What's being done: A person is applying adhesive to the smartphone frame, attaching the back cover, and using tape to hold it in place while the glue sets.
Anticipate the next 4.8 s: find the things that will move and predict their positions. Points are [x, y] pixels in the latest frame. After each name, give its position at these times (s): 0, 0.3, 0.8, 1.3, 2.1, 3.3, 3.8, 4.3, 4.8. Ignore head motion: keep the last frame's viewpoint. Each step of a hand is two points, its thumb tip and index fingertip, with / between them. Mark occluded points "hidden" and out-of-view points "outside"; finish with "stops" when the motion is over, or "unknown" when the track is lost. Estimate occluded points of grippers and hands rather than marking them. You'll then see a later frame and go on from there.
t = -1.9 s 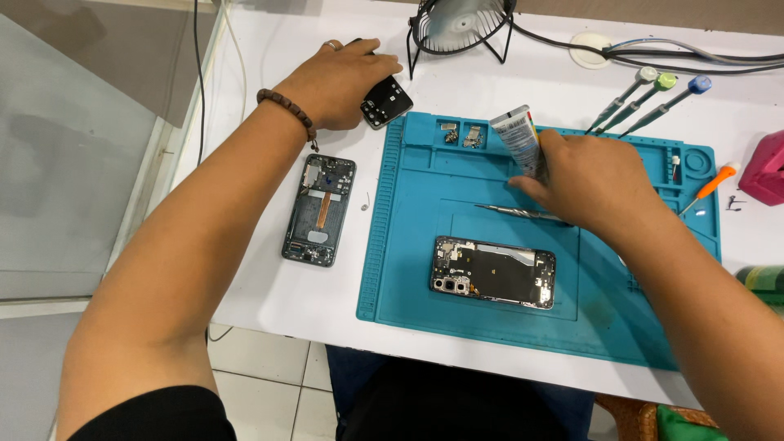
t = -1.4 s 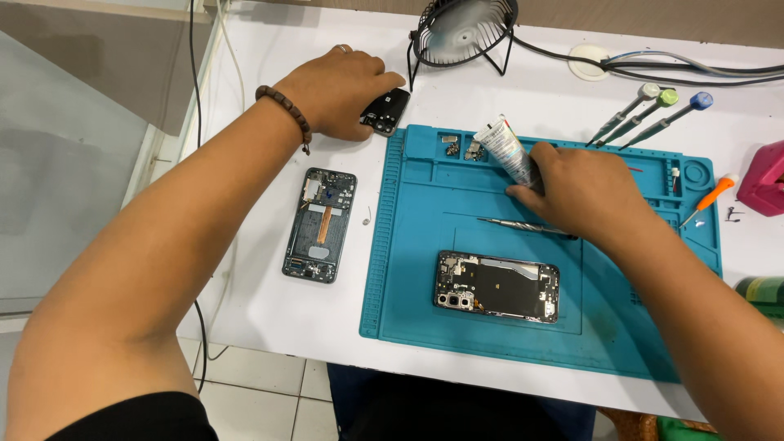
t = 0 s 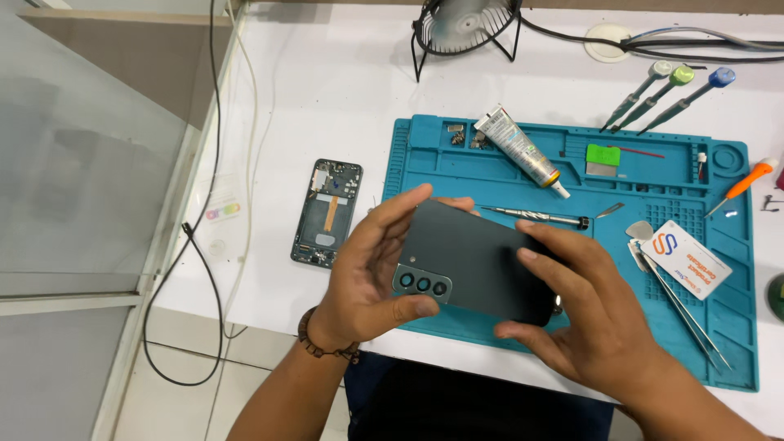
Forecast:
dark phone back cover: [475, 262] [520, 252] [486, 268] [482, 267] [482, 267] [492, 289] [512, 305] [506, 314] [506, 317]
smartphone body: [485, 276] [485, 276] hidden hidden hidden [487, 283] [510, 296] [506, 304] [506, 306]
left hand: [436, 302]/[425, 188] [410, 260]/[405, 174] [414, 274]/[435, 242] [428, 285]/[448, 248] [436, 281]/[448, 250] [459, 273]/[461, 242] [462, 285]/[468, 270] [473, 293]/[469, 287] [470, 296]/[469, 289]
right hand: [498, 333]/[524, 253] [540, 307]/[560, 242] [517, 310]/[521, 259] [511, 306]/[511, 256] [508, 303]/[507, 256] [505, 327]/[537, 287] [571, 295]/[551, 278] [553, 306]/[542, 300] [551, 302]/[546, 302]

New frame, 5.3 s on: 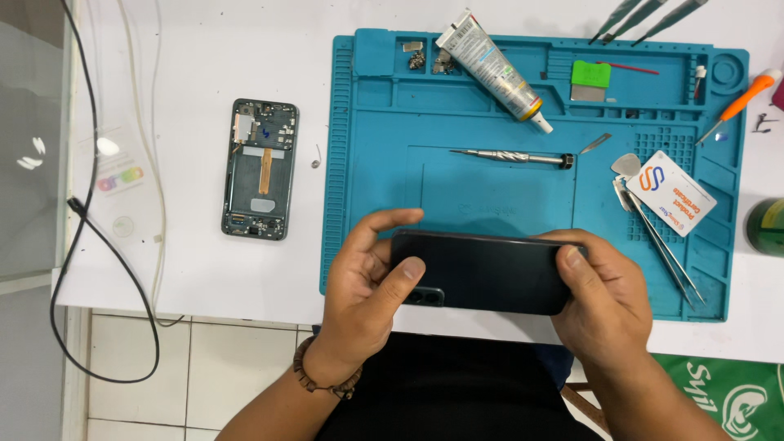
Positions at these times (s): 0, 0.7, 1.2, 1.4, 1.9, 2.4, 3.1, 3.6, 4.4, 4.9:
dark phone back cover: [485, 273] [477, 276] [445, 289] [441, 301] [456, 317] [416, 304] [471, 293] [496, 298] [491, 302] [487, 295]
smartphone body: [485, 269] [477, 276] [445, 289] [441, 298] [456, 311] [416, 304] [468, 289] [493, 292] [487, 296] [485, 291]
left hand: [421, 261]/[417, 218] [435, 277]/[437, 246] [428, 270]/[433, 259] [443, 288]/[446, 271] [465, 312]/[469, 294] [415, 265]/[414, 256] [463, 304]/[470, 277] [466, 311]/[485, 290] [478, 315]/[486, 285] [465, 306]/[480, 269]
right hand: [566, 253]/[537, 245] [530, 281]/[527, 260] [488, 305]/[477, 287] [511, 294]/[508, 237] [501, 276]/[497, 245] [488, 242]/[546, 224] [520, 257]/[509, 247] [503, 284]/[507, 258] [499, 291]/[502, 257] [517, 278]/[516, 260]

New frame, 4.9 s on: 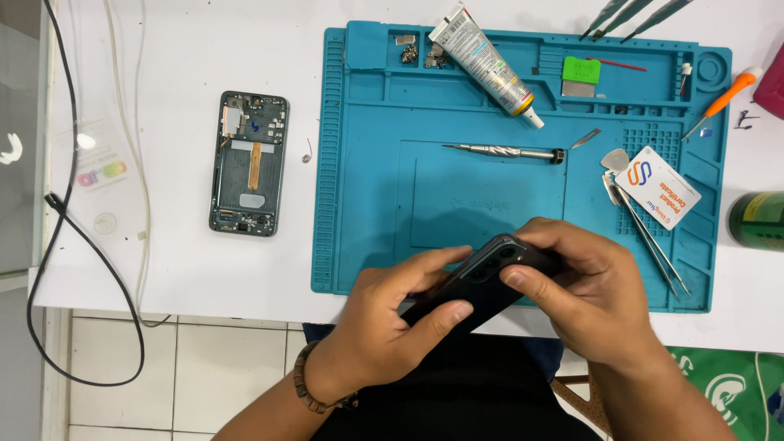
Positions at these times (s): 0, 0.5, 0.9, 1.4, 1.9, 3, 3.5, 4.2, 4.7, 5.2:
dark phone back cover: [480, 289] [493, 284] [496, 276] [498, 275] [500, 268] hidden hidden hidden hidden [449, 286]
smartphone body: [478, 285] [490, 277] [495, 269] [497, 268] [499, 261] [422, 245] [392, 261] [387, 268] [417, 289] [449, 280]
pink tape dispenser: [772, 83] [772, 83] [772, 83] [772, 83] [772, 83] [772, 83] outside [549, 187] [476, 226] [476, 226]
left hand: [459, 300]/[473, 263] [449, 310]/[460, 272] [441, 303]/[453, 272] [436, 299]/[451, 269] [425, 292]/[449, 266] [430, 275]/[424, 202] [405, 288]/[409, 220] [381, 292]/[407, 208] [402, 315]/[439, 239] [323, 280]/[435, 243]
right hand: [509, 272]/[508, 254] [550, 269]/[548, 247] [564, 260]/[564, 245] [568, 256]/[571, 243] [568, 248]/[576, 228] [773, 28]/outside outside [542, 219]/[589, 136] [495, 278]/[525, 184] [485, 276]/[491, 253]

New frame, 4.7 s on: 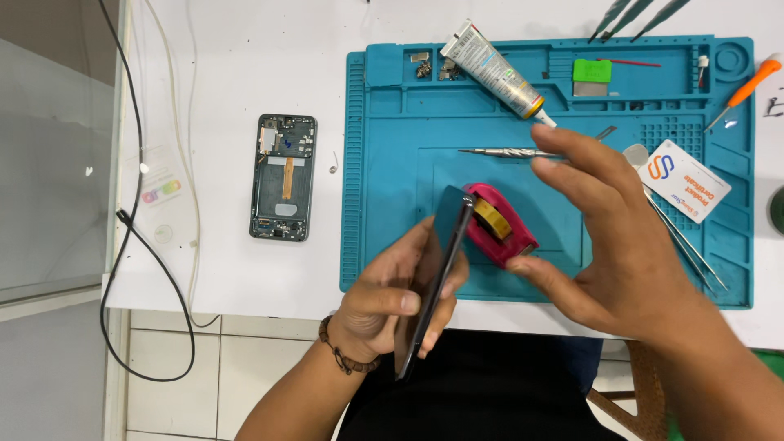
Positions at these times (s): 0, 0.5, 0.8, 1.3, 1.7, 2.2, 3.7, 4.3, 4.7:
dark phone back cover: hidden [460, 269] [440, 263] [435, 286] [473, 319] [494, 311] [476, 416] [474, 430] [474, 436]
smartphone body: [434, 279] [460, 264] [440, 257] [435, 286] [473, 319] [495, 308] [480, 412] [478, 425] [478, 431]
pink tape dispenser: [497, 225] [497, 225] [497, 225] [497, 225] [497, 225] [511, 217] [497, 230] stops
strip of clear tape: hidden hidden hidden hidden hidden [529, 260] [505, 404] [491, 409] [489, 408]
left hand: [420, 302]/[454, 233] [344, 261]/[445, 230] [398, 254]/[401, 231] [431, 256]/[413, 242] [492, 284]/[481, 263] [517, 293]/[504, 270] [480, 393]/[488, 375] [479, 406]/[490, 395] [477, 413]/[492, 396]
right hand: [506, 265]/[527, 172] [495, 261]/[500, 240] [474, 266]/[491, 257] [540, 243]/[534, 227] [516, 242]/[517, 248] [541, 265]/[549, 282] [502, 423]/[515, 394] [497, 418]/[501, 427] [496, 415]/[499, 428]

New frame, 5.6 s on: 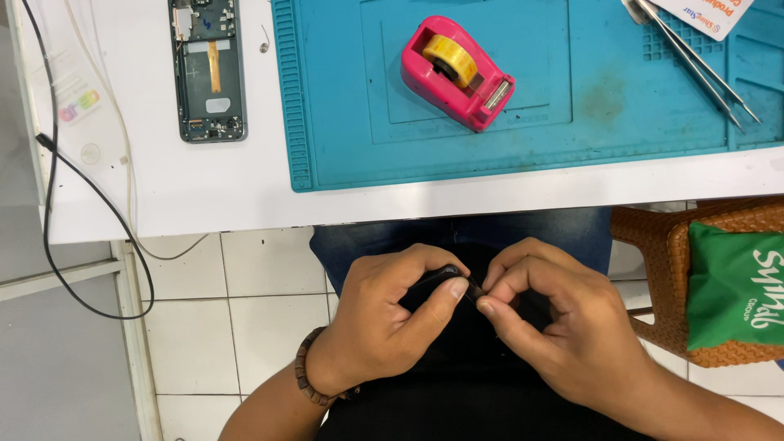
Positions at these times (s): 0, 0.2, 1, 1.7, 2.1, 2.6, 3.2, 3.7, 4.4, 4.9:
dark phone back cover: [446, 309] [447, 309] [460, 311] [460, 315] [467, 323] [471, 333] [454, 314] [464, 274] [439, 277] [415, 301]
smartphone body: [450, 305] [450, 306] [463, 303] [461, 307] [468, 315] [473, 323] [457, 306] [463, 266] [439, 277] [425, 291]
left hand: [460, 280]/[467, 273] [459, 283]/[466, 275] [448, 280]/[471, 275] [454, 288]/[470, 290] [457, 296]/[474, 299] [454, 306]/[478, 290] [439, 280]/[455, 257] [394, 271]/[395, 235] [425, 274]/[417, 238] [407, 266]/[418, 262]
right hand: [481, 301]/[496, 308] [480, 303]/[498, 308] [479, 303]/[503, 279] [464, 292]/[487, 284] [478, 295]/[473, 292] [488, 320]/[482, 312] [478, 315]/[466, 298] [524, 261]/[518, 227] [480, 283]/[488, 282] [471, 339]/[467, 305]

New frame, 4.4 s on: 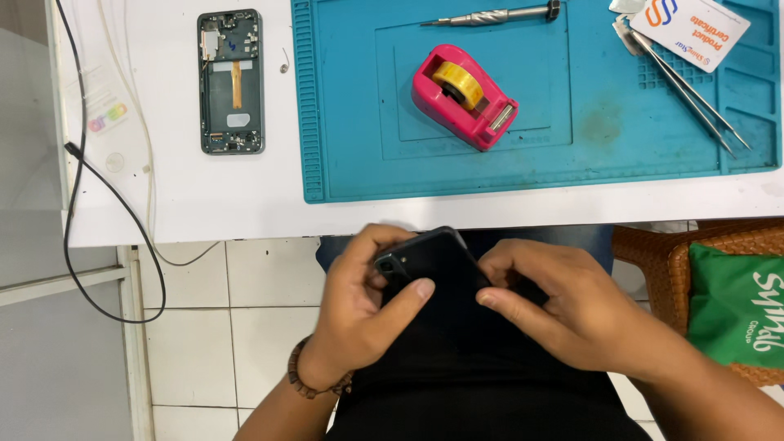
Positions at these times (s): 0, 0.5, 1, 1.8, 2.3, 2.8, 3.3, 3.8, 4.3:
dark phone back cover: [443, 288] [420, 310] [425, 301] [463, 210] [471, 206] [478, 213] [481, 213] stops
smartphone body: [443, 288] [429, 301] [432, 294] [468, 202] [475, 199] [481, 207] [485, 209] stops
left hand: [430, 284]/[423, 250] [413, 275]/[424, 272] [430, 283]/[430, 274] [461, 185]/[452, 172] [469, 186]/[457, 173] [475, 188]/[465, 176] [486, 205]/[471, 191] stops
right hand: [482, 294]/[490, 294] [473, 348]/[469, 316] [473, 334]/[487, 329] [490, 106]/[498, 122] [533, 147]/[539, 170] [535, 158]/[543, 180] [525, 163]/[539, 182] [503, 146]/[535, 178] [502, 154]/[539, 180]

